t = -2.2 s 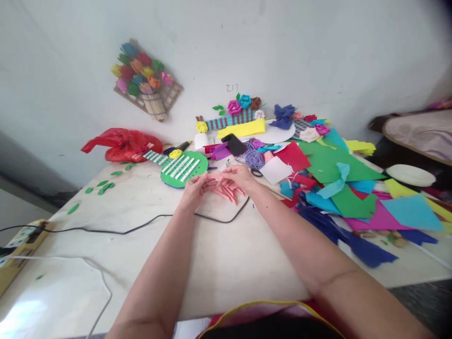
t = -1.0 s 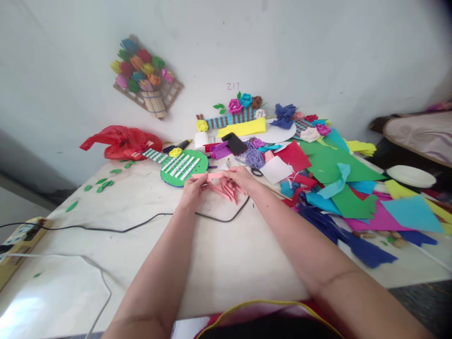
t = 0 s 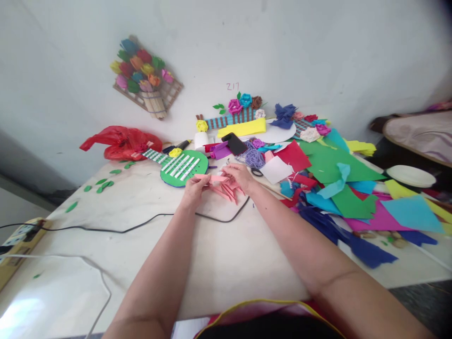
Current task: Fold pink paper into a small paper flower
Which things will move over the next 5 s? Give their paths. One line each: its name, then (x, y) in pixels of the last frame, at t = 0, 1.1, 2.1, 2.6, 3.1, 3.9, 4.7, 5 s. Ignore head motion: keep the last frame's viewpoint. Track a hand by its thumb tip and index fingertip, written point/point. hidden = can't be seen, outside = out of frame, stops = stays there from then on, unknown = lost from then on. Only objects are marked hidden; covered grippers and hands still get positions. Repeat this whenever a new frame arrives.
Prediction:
left hand: (210, 176)/(210, 180) (203, 169)/(208, 178) (208, 173)/(205, 181) (213, 176)/(209, 184) (203, 171)/(201, 180) (201, 171)/(202, 179) (207, 171)/(207, 182) (211, 174)/(211, 183)
right hand: (223, 169)/(224, 173) (213, 180)/(219, 186) (213, 179)/(219, 185) (212, 181)/(218, 188) (215, 182)/(220, 189) (216, 180)/(217, 180) (217, 179)/(221, 185) (216, 180)/(221, 184)

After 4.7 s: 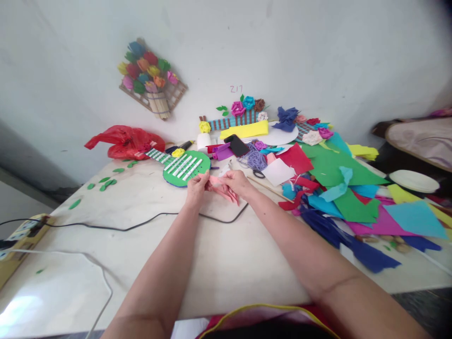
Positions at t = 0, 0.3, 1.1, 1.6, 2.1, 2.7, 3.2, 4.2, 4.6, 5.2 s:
folded pink paper strip: (214, 181) (210, 179) (209, 189) hidden hidden hidden hidden hidden hidden hidden
left hand: (211, 172)/(210, 182) (214, 174)/(213, 183) (187, 170)/(191, 177) (210, 176)/(212, 177) (227, 188)/(231, 183) (204, 193)/(208, 185) (213, 196)/(220, 190) (207, 190)/(210, 184) (201, 178)/(201, 179) (214, 190)/(212, 183)
right hand: (220, 180)/(224, 186) (219, 180)/(223, 185) (223, 177)/(226, 182) (230, 165)/(228, 171) (259, 177)/(254, 172) (258, 188)/(251, 182) (236, 201)/(238, 202) (231, 194)/(230, 191) (229, 194)/(227, 187) (229, 200)/(227, 188)

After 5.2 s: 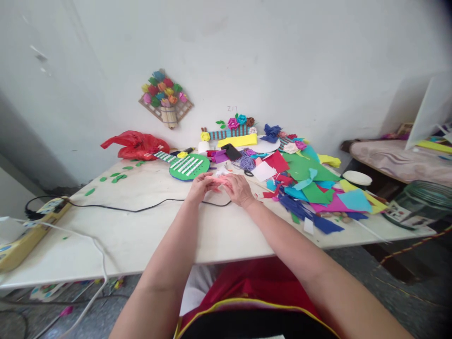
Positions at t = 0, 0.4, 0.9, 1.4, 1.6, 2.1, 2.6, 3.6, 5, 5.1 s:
left hand: (214, 178)/(212, 174) (220, 182)/(219, 178) (226, 183)/(225, 181) (217, 179)/(217, 180) (209, 177)/(208, 178) (208, 177)/(207, 178) (210, 176)/(209, 179) (220, 178)/(221, 181) stops
right hand: (225, 186)/(223, 178) (227, 185)/(226, 184) (226, 184)/(228, 188) (233, 178)/(232, 180) (235, 180)/(234, 180) (229, 189)/(231, 191) (229, 184)/(230, 187) (225, 186)/(225, 187) (225, 190)/(224, 184) (225, 189)/(223, 182)

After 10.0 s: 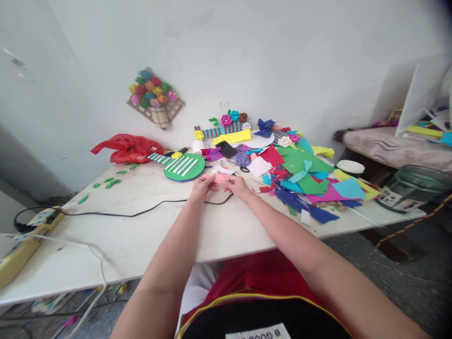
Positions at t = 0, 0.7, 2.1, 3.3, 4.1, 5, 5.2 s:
bunch of pink paper strips: (221, 179) (211, 178) (215, 177) (213, 177) (205, 182) (208, 175) (208, 174)
left hand: (216, 176)/(215, 180) (207, 173)/(206, 178) (213, 174)/(211, 179) (211, 175)/(207, 173) (194, 174)/(194, 171) (191, 172)/(191, 172) (198, 169)/(199, 173)

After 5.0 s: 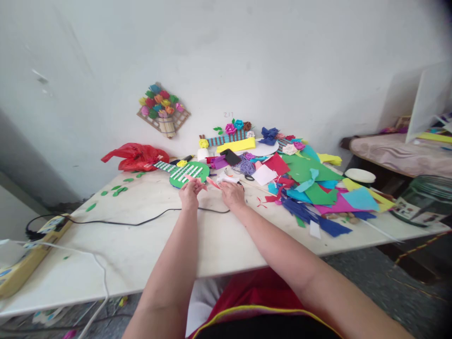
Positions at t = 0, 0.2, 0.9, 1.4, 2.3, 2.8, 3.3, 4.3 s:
left hand: (196, 181)/(196, 180) (203, 178)/(204, 182) (213, 183)/(214, 184) (217, 184)/(219, 185) (208, 181)/(215, 179) (212, 183)/(217, 180) (212, 183)/(217, 182) (214, 185)/(217, 184)

